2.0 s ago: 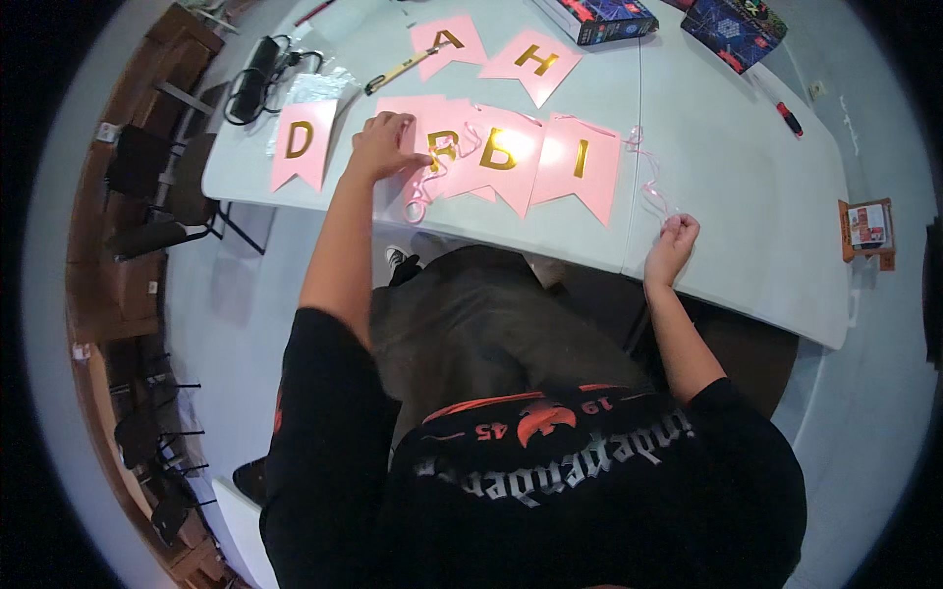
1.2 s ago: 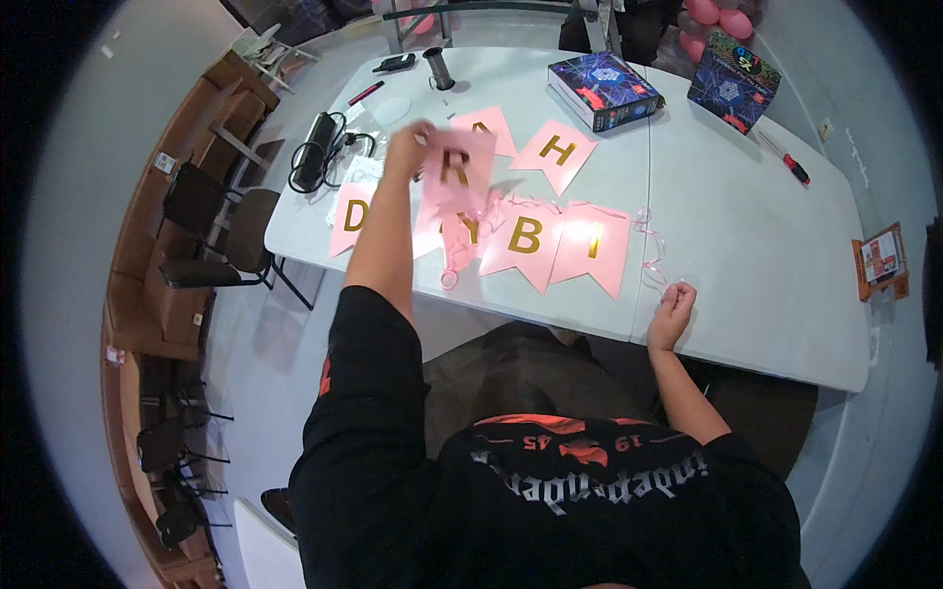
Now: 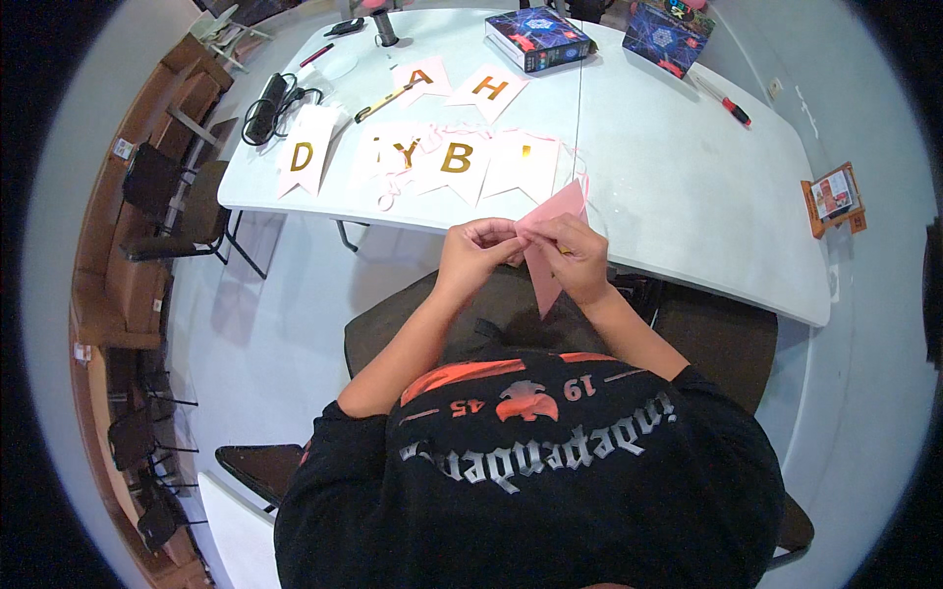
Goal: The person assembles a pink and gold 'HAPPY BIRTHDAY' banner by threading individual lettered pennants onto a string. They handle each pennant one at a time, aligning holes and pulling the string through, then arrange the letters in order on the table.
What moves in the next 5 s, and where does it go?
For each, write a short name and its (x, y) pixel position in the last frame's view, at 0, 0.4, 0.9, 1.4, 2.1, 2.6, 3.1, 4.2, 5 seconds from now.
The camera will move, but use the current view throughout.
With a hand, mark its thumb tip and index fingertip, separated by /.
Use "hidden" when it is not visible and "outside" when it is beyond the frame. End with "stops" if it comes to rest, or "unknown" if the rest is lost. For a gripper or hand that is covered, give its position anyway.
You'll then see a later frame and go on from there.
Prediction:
pink pennant with gold R: (551, 243) (542, 249) (540, 265) (526, 303) (526, 306) (523, 296) (497, 297) (518, 292) (527, 291)
thin pink ribbon string: (575, 155) (582, 155) (574, 158) (569, 162) (567, 161) (588, 152) (556, 196) (538, 178) (549, 172)
left hand: (522, 239)/(523, 231) (496, 235)/(492, 228) (499, 249)/(496, 228) (524, 265)/(522, 258) (517, 265)/(521, 261) (488, 287)/(494, 270) (471, 247)/(478, 231) (501, 218)/(512, 217) (515, 215)/(519, 211)
right hand: (535, 234)/(533, 225) (637, 174)/(633, 173) (569, 217)/(569, 220) (537, 259)/(536, 244) (539, 258)/(540, 251) (659, 199)/(659, 190) (580, 200)/(568, 197) (527, 234)/(521, 243) (535, 227)/(524, 230)

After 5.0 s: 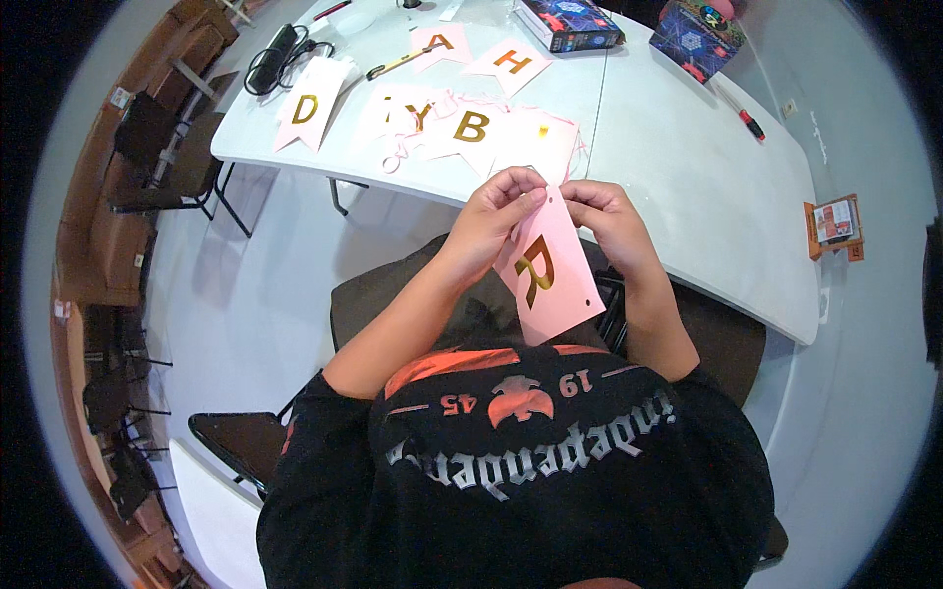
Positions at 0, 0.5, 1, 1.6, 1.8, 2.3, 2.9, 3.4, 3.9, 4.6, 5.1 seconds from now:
pink pennant with gold R: (542, 272) (539, 280) (545, 281) (567, 254) (574, 249) (578, 233) (577, 233) (577, 236) (576, 238) (558, 239) (559, 245)
thin pink ribbon string: (581, 152) (575, 152) (578, 153) (591, 148) (576, 198) (561, 241) (561, 242) (563, 241) (562, 242) stops
left hand: (539, 191)/(542, 188) (550, 202)/(552, 197) (554, 215)/(555, 209) (551, 205)/(549, 190) (529, 212)/(517, 179) (517, 214)/(518, 191) (516, 217)/(519, 198) (516, 217)/(520, 200) (516, 217)/(520, 200) (508, 232)/(526, 220) (512, 221)/(517, 211)
right hand: (558, 206)/(546, 207) (567, 209)/(555, 208) (572, 215)/(559, 211) (563, 197)/(561, 183) (613, 209)/(614, 203) (607, 207)/(613, 185) (612, 209)/(616, 181) (614, 212)/(618, 185) (612, 217)/(616, 187) (614, 226)/(595, 229) (620, 228)/(603, 238)

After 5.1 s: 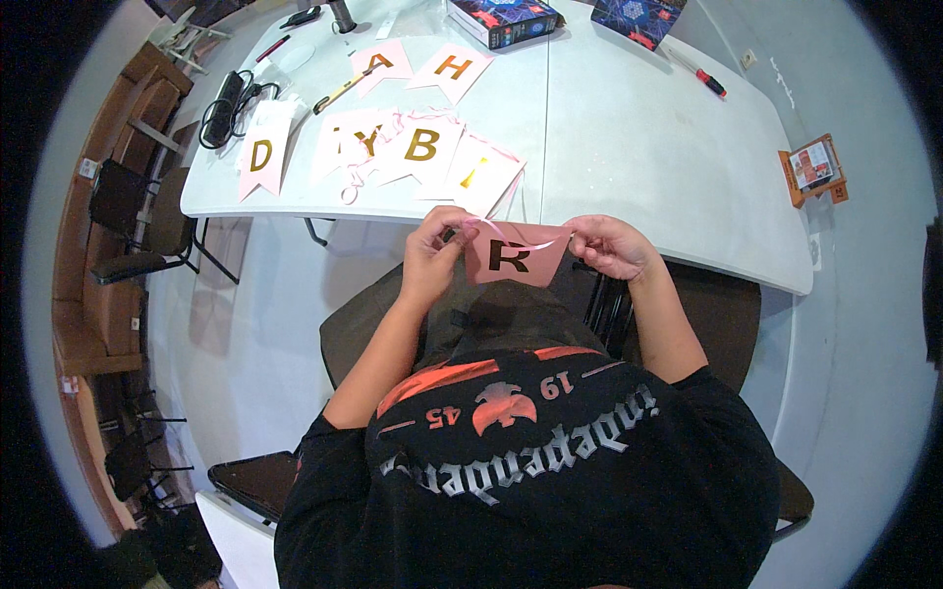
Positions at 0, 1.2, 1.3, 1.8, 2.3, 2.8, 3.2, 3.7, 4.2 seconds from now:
pink pennant with gold R: (511, 255) (523, 258) (531, 253) (590, 189) (548, 214) (520, 164) stops
pink pennant with gold T: (332, 143) (332, 143) (332, 143) (332, 143) (332, 143) (332, 143) (332, 143) (335, 134) (256, 45)
pink pennant with gold I: (473, 171) (473, 171) (473, 171) (473, 171) (483, 168) (479, 149) stops
thin pink ribbon string: (519, 244) (527, 209) (532, 208) (534, 166) (624, 184) (612, 187) (618, 185) (619, 188) (601, 192)
left hand: (471, 233)/(474, 222) (476, 235)/(477, 214) (478, 234)/(480, 213) (615, 232)/(613, 178) (609, 190)/(603, 188) (596, 194)/(594, 183) (434, 139)/(398, 119) (347, 151)/(309, 149) (229, 70)/(232, 75)
right hand: (583, 219)/(567, 231) (612, 189)/(603, 194) (622, 183)/(614, 188) (624, 172)/(617, 182) (833, 178)/(827, 177) (837, 200)/(832, 204) (825, 205)/(822, 210) (799, 195)/(794, 191) (569, 246)/(576, 214)

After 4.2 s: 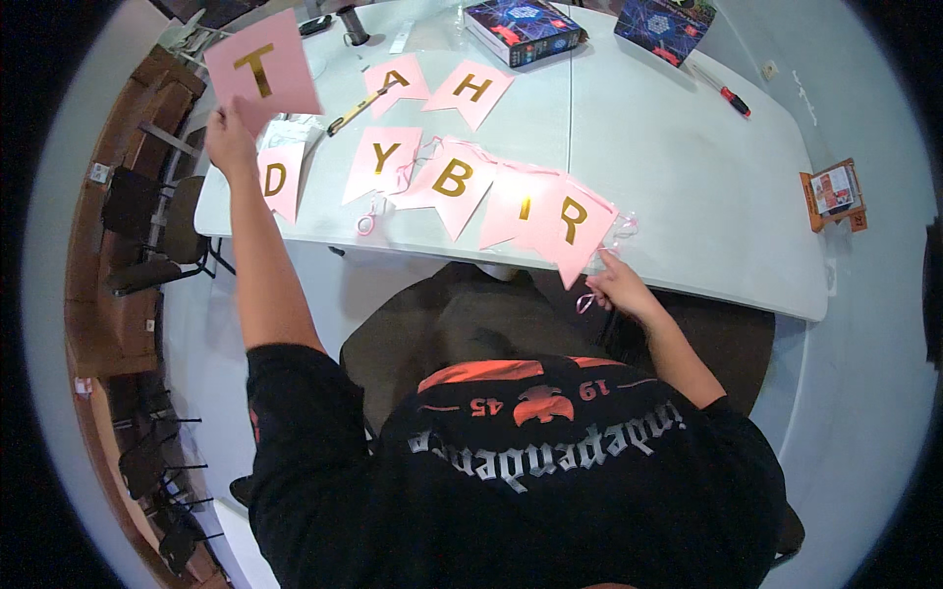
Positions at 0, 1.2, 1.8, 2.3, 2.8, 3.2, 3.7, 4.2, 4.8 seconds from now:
pink pennant with gold T: (261, 71) (519, 278) (519, 314) (522, 326) (516, 296) (516, 302) (492, 334) (493, 339) (533, 330)
thin pink ribbon string: (622, 225) (584, 222) (592, 230) (585, 231) (612, 209) (586, 225) (583, 232) (583, 232) (585, 222)
left hand: (235, 99)/(239, 102) (468, 257)/(475, 245) (480, 274)/(482, 274) (496, 282)/(505, 284) (464, 262)/(462, 254) (463, 267)/(462, 249) (511, 279)/(516, 275) (512, 291)/(518, 281) (530, 306)/(548, 284)
right hand: (588, 280)/(596, 245) (581, 250)/(576, 247) (553, 272)/(559, 264) (515, 295)/(515, 283) (655, 208)/(663, 196) (554, 264)/(552, 265) (531, 285)/(537, 273) (526, 288)/(528, 281) (578, 266)/(575, 263)

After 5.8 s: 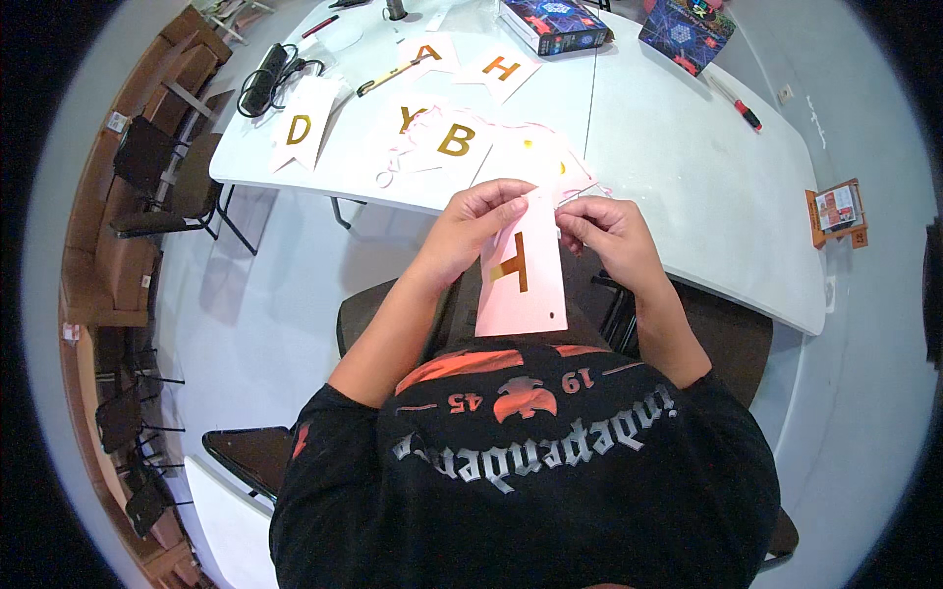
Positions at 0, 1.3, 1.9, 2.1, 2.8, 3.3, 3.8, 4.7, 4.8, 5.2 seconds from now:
pink pennant with gold T: (519, 265) (524, 276) (523, 283) (520, 283) (500, 290) (487, 281) (484, 288) (495, 286) stops
thin pink ribbon string: (603, 190) (599, 186) (596, 188) (596, 188) (597, 193) (596, 200) (581, 203) stops
left hand: (521, 204)/(535, 195) (536, 231)/(542, 222) (535, 233)/(537, 227) (537, 236)/(539, 231) (526, 232)/(525, 228) (504, 336)/(515, 280) (465, 256)/(474, 246) (490, 253)/(495, 239) stops
right hand: (563, 221)/(551, 221) (561, 229)/(551, 226) (558, 229)/(546, 228) (557, 231)/(545, 230) (533, 238)/(534, 226) (545, 256)/(540, 259) (552, 223)/(552, 224) (517, 254)/(509, 247) stops

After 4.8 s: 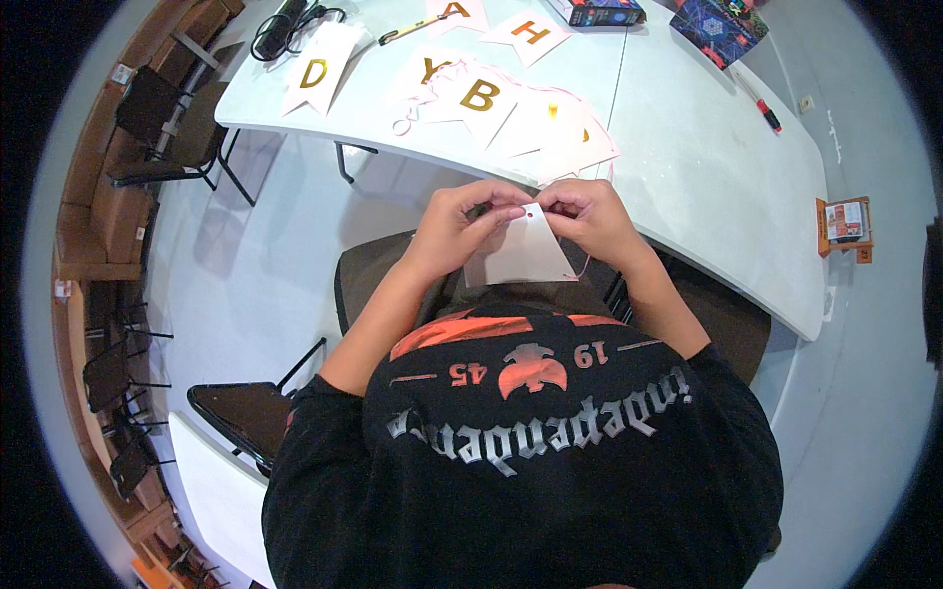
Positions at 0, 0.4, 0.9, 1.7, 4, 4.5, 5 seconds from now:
pink pennant with gold R: (585, 138) (585, 138) (585, 138) (585, 138) (652, 236) (680, 219) (632, 183)
pink pennant with gold T: (516, 249) (514, 249) (519, 253) hidden (746, 224) (755, 235) (720, 174)
pink pennant with gold B: (479, 96) (479, 96) (479, 96) (479, 96) (532, 123) (535, 126) (457, 146)
pink pennant with gold I: (545, 121) (545, 121) (545, 121) (545, 121) (573, 180) (603, 195) (544, 177)
thin pink ribbon string: (610, 171) (609, 171) (613, 175) (631, 185) (630, 186) (625, 165) (590, 149)
left hand: (516, 214)/(522, 202) (512, 214)/(522, 202) (518, 223)/(528, 213) (638, 202)/(646, 172) (422, 80)/(421, 72) (389, 82)/(381, 83) (345, 27)/(347, 32)
right hand: (541, 217)/(533, 209) (543, 217)/(534, 212) (545, 211)/(536, 203) (643, 192)/(644, 191) unknown

